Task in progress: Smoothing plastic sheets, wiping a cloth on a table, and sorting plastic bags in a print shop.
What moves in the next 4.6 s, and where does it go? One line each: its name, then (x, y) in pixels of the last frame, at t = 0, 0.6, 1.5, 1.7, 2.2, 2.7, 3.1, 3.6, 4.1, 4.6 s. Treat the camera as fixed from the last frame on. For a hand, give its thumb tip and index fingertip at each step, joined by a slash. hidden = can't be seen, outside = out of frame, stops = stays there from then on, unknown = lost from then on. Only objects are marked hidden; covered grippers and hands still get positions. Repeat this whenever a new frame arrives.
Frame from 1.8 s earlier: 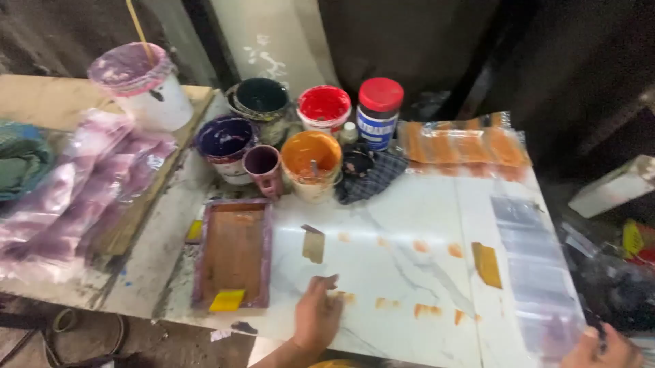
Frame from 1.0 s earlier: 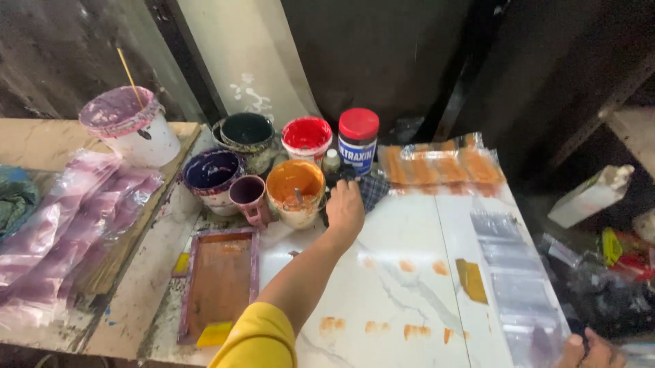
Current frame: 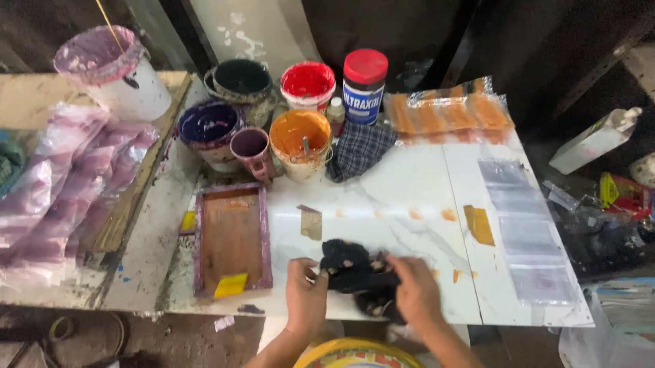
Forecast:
black floral cloth: (360, 276) (356, 258) (367, 273) (362, 270) (445, 252) (445, 258) (420, 249) (397, 242) (395, 195) (401, 249)
left hand: (324, 275)/(315, 266) (349, 281)/(333, 253) (347, 274)/(342, 243) (348, 282)/(342, 248) (438, 273)/(430, 235) (434, 268)/(427, 232) (415, 265)/(407, 228) (383, 255)/(365, 222) (388, 209)/(369, 185) (390, 249)/(373, 215)
right hand: (404, 280)/(388, 255) (375, 316)/(375, 282) (396, 310)/(401, 288) (368, 324)/(370, 281) (438, 298)/(460, 263) (447, 305)/(476, 280) (414, 284)/(435, 253) (419, 253)/(431, 242) (403, 194)/(416, 175) (422, 268)/(440, 242)

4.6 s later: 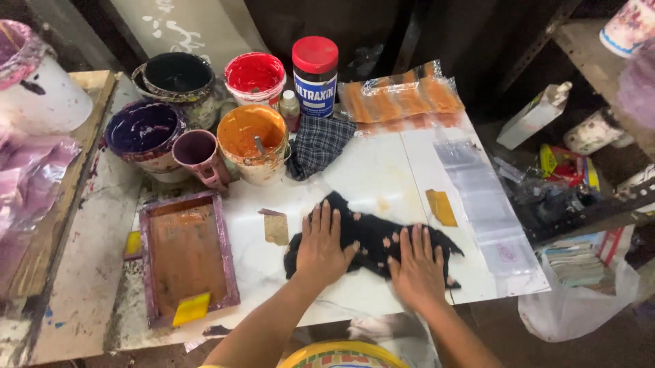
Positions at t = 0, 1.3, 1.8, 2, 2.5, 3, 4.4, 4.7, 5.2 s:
black floral cloth: (368, 242) (369, 215) (323, 231) (352, 269) (352, 206) (320, 235) (368, 182) (372, 174) (386, 258)
left hand: (357, 243)/(336, 211) (365, 236)/(346, 206) (335, 257)/(315, 225) (353, 288)/(333, 248) (354, 228)/(326, 195) (324, 263)/(292, 220) (368, 208)/(357, 183) (369, 195)/(359, 170) (384, 284)/(376, 241)
right hand: (391, 257)/(405, 229) (377, 207)/(396, 181) (326, 228)/(328, 198) (361, 279)/(370, 239) (360, 199)/(369, 176) (300, 250)/(294, 218) (359, 175)/(378, 155) (363, 169)/(377, 150) (380, 252)/(396, 224)

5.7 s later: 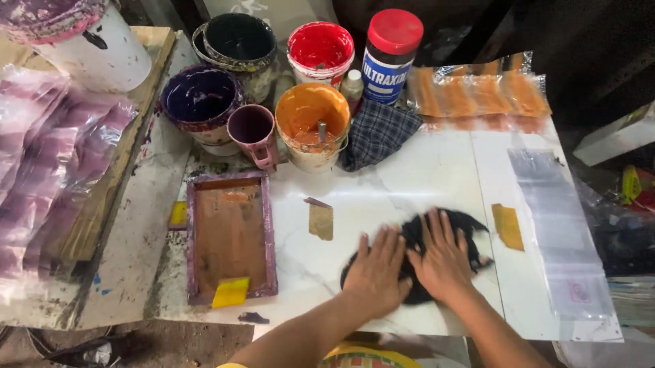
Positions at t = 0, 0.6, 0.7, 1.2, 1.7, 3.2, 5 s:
black floral cloth: (414, 256) (366, 256) (377, 271) (438, 268) (419, 282) (469, 352) hidden
dark plaid cloth: (379, 133) (379, 133) (379, 133) (379, 133) (389, 127) (379, 225) (435, 184)
left hand: (412, 281)/(403, 238) (370, 300)/(360, 247) (374, 316)/(372, 261) (430, 309)/(421, 256) (401, 175)/(390, 130) (412, 259)/(393, 219) (453, 215)/(445, 180)
right hand: (408, 248)/(422, 217) (349, 264)/(343, 230) (357, 279)/(357, 243) (433, 253)/(463, 223) (425, 282)/(433, 247) (517, 355)/(500, 340) unknown

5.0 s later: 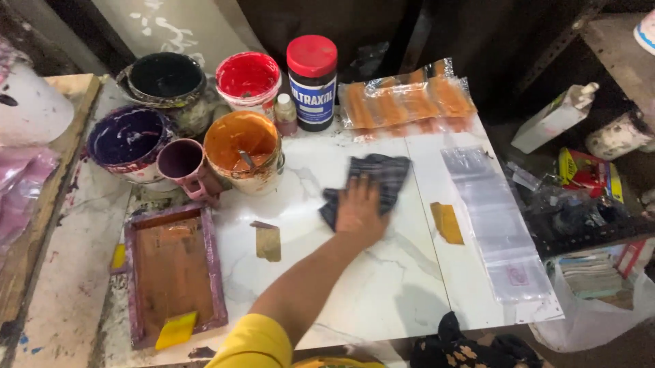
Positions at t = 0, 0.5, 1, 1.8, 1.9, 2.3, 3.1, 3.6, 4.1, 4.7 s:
black floral cloth: hidden hidden hidden (375, 196) (371, 190) (404, 270) (374, 261) (396, 268) (394, 277) (354, 192)
dark plaid cloth: (368, 189) (369, 245) (369, 239) (322, 256) (324, 258) (313, 263) (323, 240) (319, 265) (329, 228) (314, 239)
left hand: (386, 217)/(375, 185) (370, 280)/(378, 242) (387, 279)/(380, 239) (343, 291)/(335, 255) (342, 292)/(334, 256) (334, 299)/(322, 264) (352, 272)/(344, 233) (344, 296)/(328, 266) (349, 250)/(335, 234) (348, 261)/(334, 242)

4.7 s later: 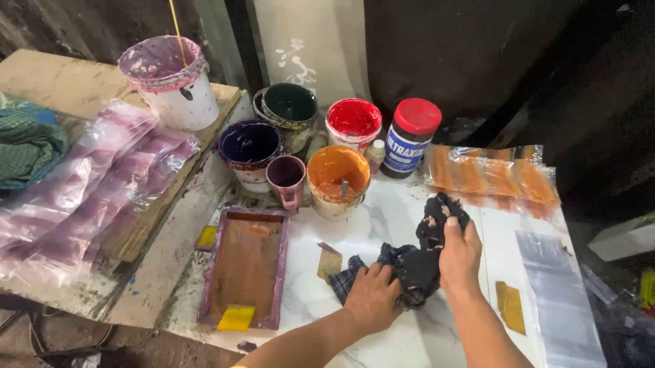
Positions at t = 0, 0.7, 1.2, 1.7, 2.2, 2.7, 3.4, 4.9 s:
black floral cloth: (430, 245) (484, 322) (462, 278) (387, 181) (393, 187) stops
dark plaid cloth: (379, 276) (423, 213) (407, 205) (409, 211) stops
clear plastic bag: hidden hidden hidden hidden hidden (556, 312) (550, 307) (414, 305)
left hand: (405, 309)/(394, 286) (407, 243)/(439, 230) (393, 221)/(402, 202) (389, 262)/(390, 241) (386, 283)/(386, 260) (389, 291)/(389, 266) (386, 290)/(387, 270) (363, 303)/(355, 295)
right hand: (454, 219)/(472, 223) (507, 306)/(506, 291) (481, 278)/(483, 263) (385, 189)/(386, 187) (440, 281)/(438, 275) (581, 348)/(612, 361) (607, 362)/(612, 367) (361, 357)/(366, 320)

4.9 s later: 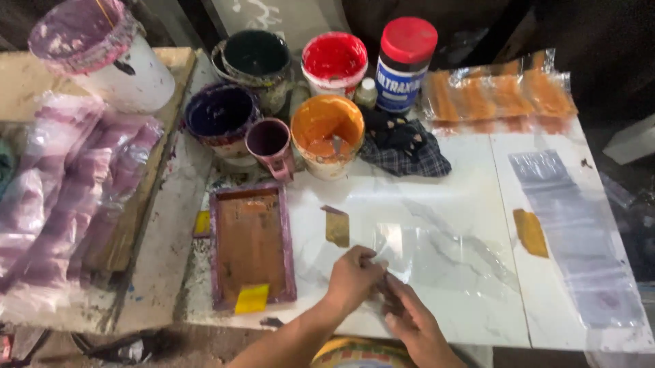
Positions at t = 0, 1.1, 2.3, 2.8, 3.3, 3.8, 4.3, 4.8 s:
clear plastic bag: (435, 256) (415, 241) stops
left hand: (381, 265)/(372, 257) (347, 250)/(348, 244) (346, 248)/(347, 239) (352, 246)/(348, 241) (352, 249)/(344, 239) (346, 250)/(342, 236) (349, 246)/(343, 236) (343, 247)/(345, 231)
right hand: (389, 318)/(387, 280) (461, 296)/(468, 272) (473, 264)/(480, 255) (478, 266)/(481, 254) (474, 265)/(481, 253) (477, 266)/(480, 255) (478, 261)/(484, 246) (469, 255)/(473, 251)

